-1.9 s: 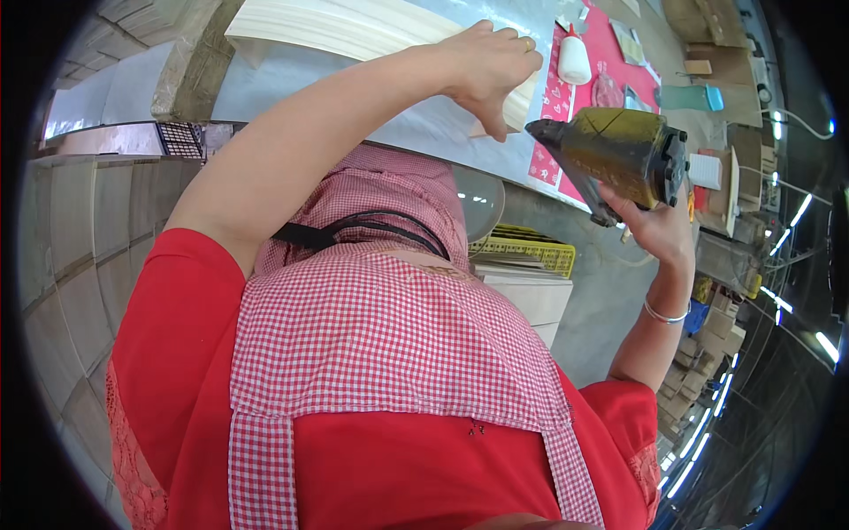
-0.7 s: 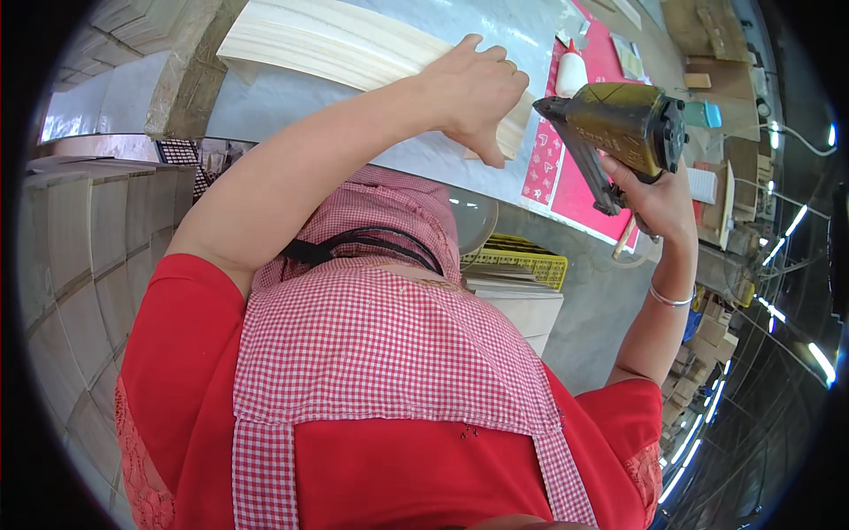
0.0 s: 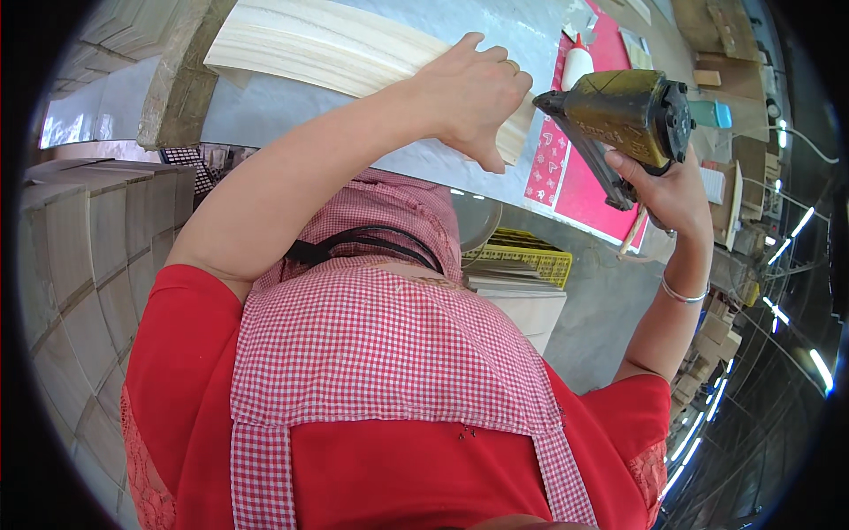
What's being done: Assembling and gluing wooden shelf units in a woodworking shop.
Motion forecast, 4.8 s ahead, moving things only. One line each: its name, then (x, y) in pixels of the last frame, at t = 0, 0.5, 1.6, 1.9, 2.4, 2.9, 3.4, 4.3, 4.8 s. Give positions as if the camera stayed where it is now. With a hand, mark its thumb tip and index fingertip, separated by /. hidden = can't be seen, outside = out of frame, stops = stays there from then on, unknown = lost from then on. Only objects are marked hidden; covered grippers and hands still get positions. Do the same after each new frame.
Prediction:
pneumatic nail gun: (621, 119) (655, 144) (611, 183) stops
white glue bottle with red nozzle: (577, 66) (577, 66) (584, 73) (674, 104) (356, 107) (311, 103) (325, 48) (618, 198) (609, 210)
U-shaped wooden shelf assembly: (365, 58) (360, 48) (370, 112) (392, 101) (394, 96) (412, 108) (414, 98) (372, 89) hidden
left hand: (489, 158)/(508, 87) (499, 131)/(510, 57) (418, 142)/(424, 94) (433, 140)/(441, 92) (427, 126)/(425, 76) (425, 120)/(429, 79) (430, 132)/(421, 69) (374, 116)/(385, 59) unknown
right hand: (610, 156)/(619, 128) (628, 175)/(640, 159) (563, 75)/(592, 86) (668, 116)/(667, 113) (412, 110)/(472, 45) (371, 111)/(421, 38) (373, 57)/(432, 0) (640, 207)/(654, 181) (603, 206)/(630, 184)

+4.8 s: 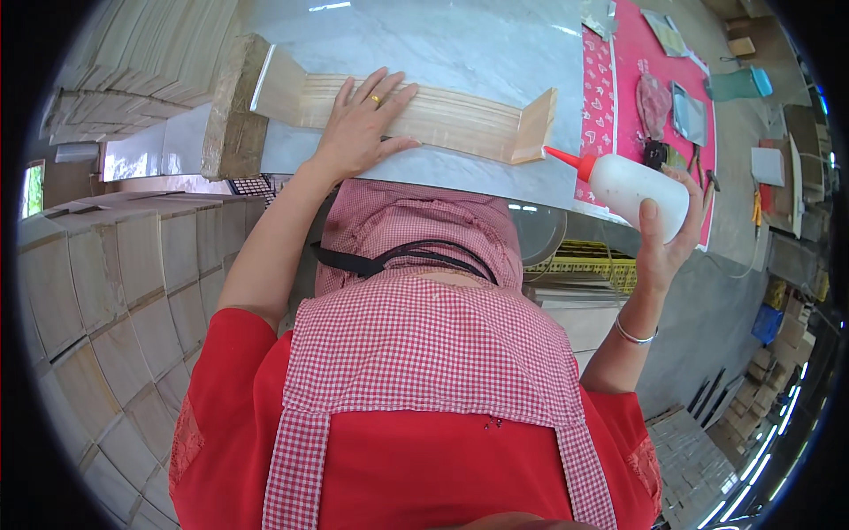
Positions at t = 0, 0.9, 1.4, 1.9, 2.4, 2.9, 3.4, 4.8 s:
white glue bottle with red nozzle: (634, 193) (650, 191) (618, 69) (607, 62) stops
right hand: (644, 197)/(672, 170) (647, 196)/(674, 175) (607, 76)/(629, 84) (630, 103)/(645, 100) (627, 126)/(642, 121) (618, 132)/(632, 123) (626, 123)/(642, 112) (484, 31)/(490, 23)

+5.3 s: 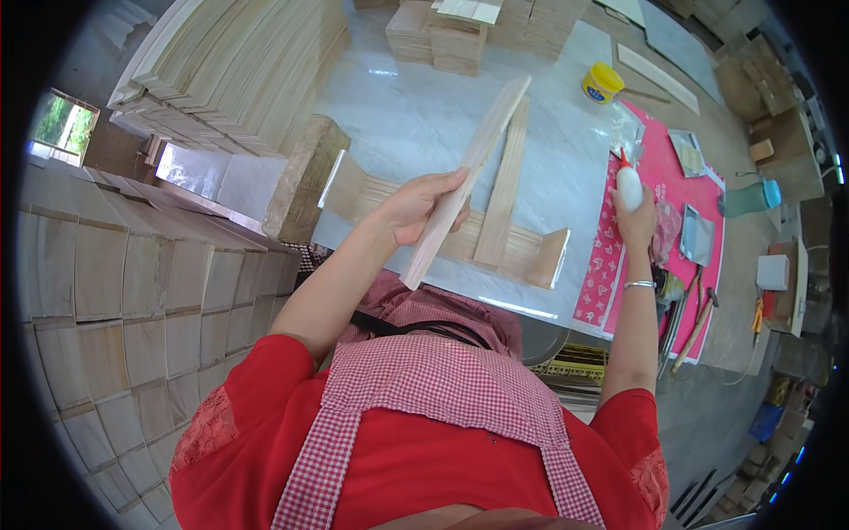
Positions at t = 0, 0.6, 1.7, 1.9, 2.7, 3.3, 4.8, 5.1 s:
white glue bottle with red nozzle: (629, 185) (655, 191) (622, 227) (627, 230) (588, 265) (545, 301) (589, 236) (623, 208)
wider wooden slat: (467, 179) (487, 204) (488, 200) (488, 199) (490, 188) (491, 165) (487, 176) (492, 187)
left hand: (461, 166)/(471, 188) (472, 200)/(505, 207) unknown
right hand: (616, 194)/(644, 184) (665, 195)/(682, 183) (628, 228)/(669, 205) (632, 234)/(674, 208) (594, 276)/(646, 233) (552, 319)/(612, 261) (586, 242)/(643, 211) (614, 218)/(669, 199)

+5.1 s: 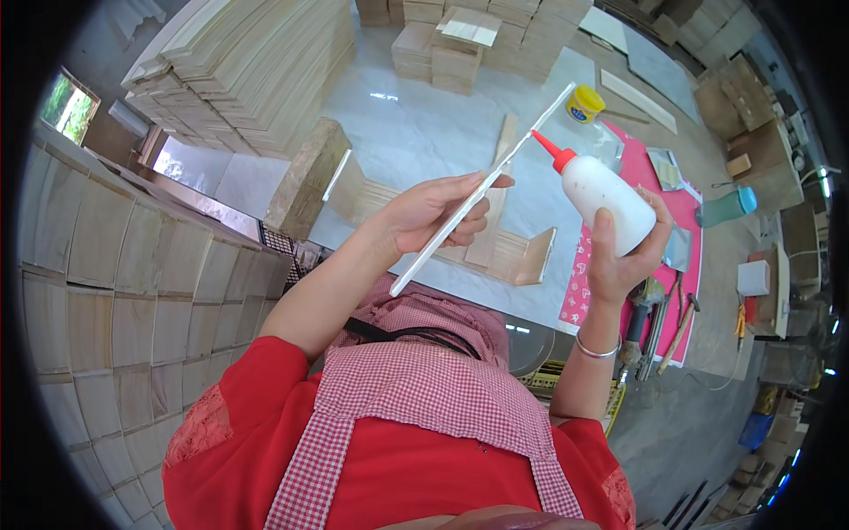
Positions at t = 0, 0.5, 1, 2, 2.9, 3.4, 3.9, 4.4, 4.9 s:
white glue bottle with red nozzle: (604, 200) (631, 176) (646, 180) (611, 193) stops
wider wooden slat: (486, 185) (484, 194) (463, 190) (463, 176) (473, 182) (477, 154) (484, 154) (480, 155) (468, 151)
narrow wooden slat: (495, 196) (495, 196) (495, 196) (492, 193) (493, 191) (481, 175) (483, 171) (479, 172) (464, 170)
left hand: (480, 172)/(512, 189) (477, 183)/(509, 200) (460, 179)/(485, 191) (467, 176)/(449, 149) (497, 205)/(459, 157) (465, 186)/(475, 137) (458, 172)/(484, 151) (454, 175)/(479, 149) (402, 170)/(413, 131)
right hand: (595, 211)/(644, 192) (623, 182)/(665, 172) (645, 182)/(666, 191) (507, 173)/(514, 167) (506, 172)/(510, 169) (534, 188)/(539, 176) (552, 196)/(553, 175) (550, 191)/(552, 168) (553, 190)/(556, 162)

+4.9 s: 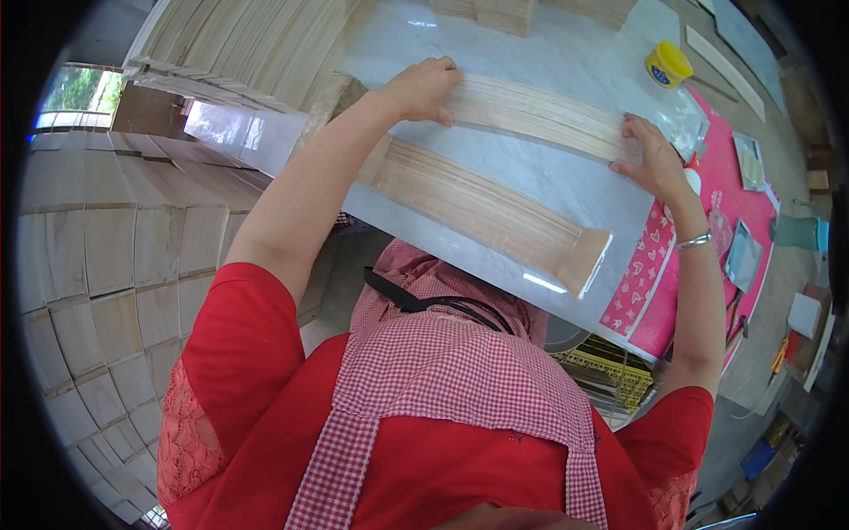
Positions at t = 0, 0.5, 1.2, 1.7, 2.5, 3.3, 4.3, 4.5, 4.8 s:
wider wooden slat: (523, 103) (526, 106) (549, 112) (555, 115) (550, 114) (498, 50) (487, 48) stops
narrow wooden slat: (517, 126) (521, 130) (550, 141) (559, 142) (541, 136) (487, 59) (491, 64) (469, 55) (463, 53)
left hand: (443, 121)/(457, 76) (444, 117)/(460, 73) (444, 94)/(471, 68) (461, 112)/(487, 75) (466, 110)/(489, 82) (414, 41)/(426, 29) (498, 73)/(502, 59) (487, 66)/(471, 40) (458, 71)/(444, 41)
right hand: (621, 163)/(629, 130) (622, 167)/(632, 138) (624, 187)/(632, 154) (624, 182)/(632, 153) (626, 179)/(632, 162) (561, 98)/(560, 75) stops

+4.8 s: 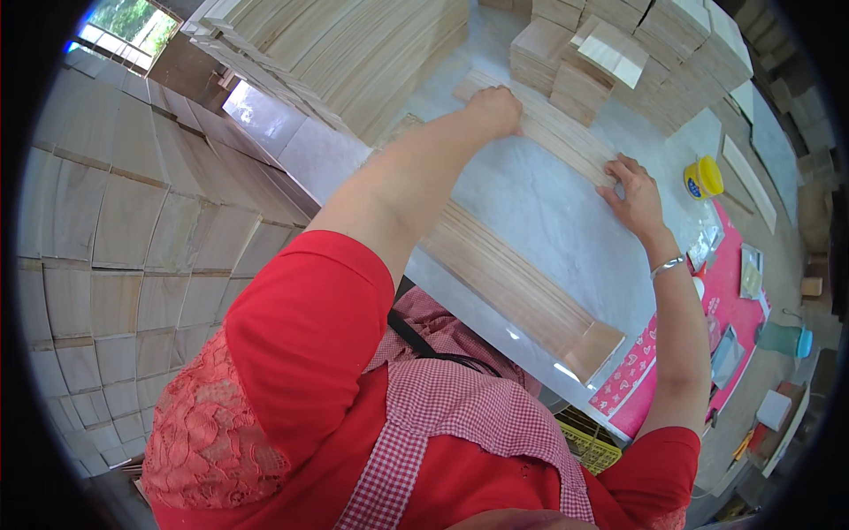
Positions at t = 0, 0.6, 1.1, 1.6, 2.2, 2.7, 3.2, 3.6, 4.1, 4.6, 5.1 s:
left hand: (512, 137)/(506, 104) (454, 101)/(483, 68) (455, 103)/(483, 77) (449, 99)/(479, 72) (450, 97)/(477, 71) (454, 101)/(481, 75) (458, 103)/(480, 77) (467, 84)/(482, 63) outside outside outside
right hand: (605, 191)/(609, 171) (603, 193)/(609, 171) (605, 194)/(611, 172) (605, 190)/(621, 155) (605, 190)/(620, 157) (609, 193)/(619, 158) (610, 198)/(619, 153) (627, 196)/(637, 163) (705, 290)/(703, 304) (698, 347)/(687, 361) (689, 367)/(680, 381)

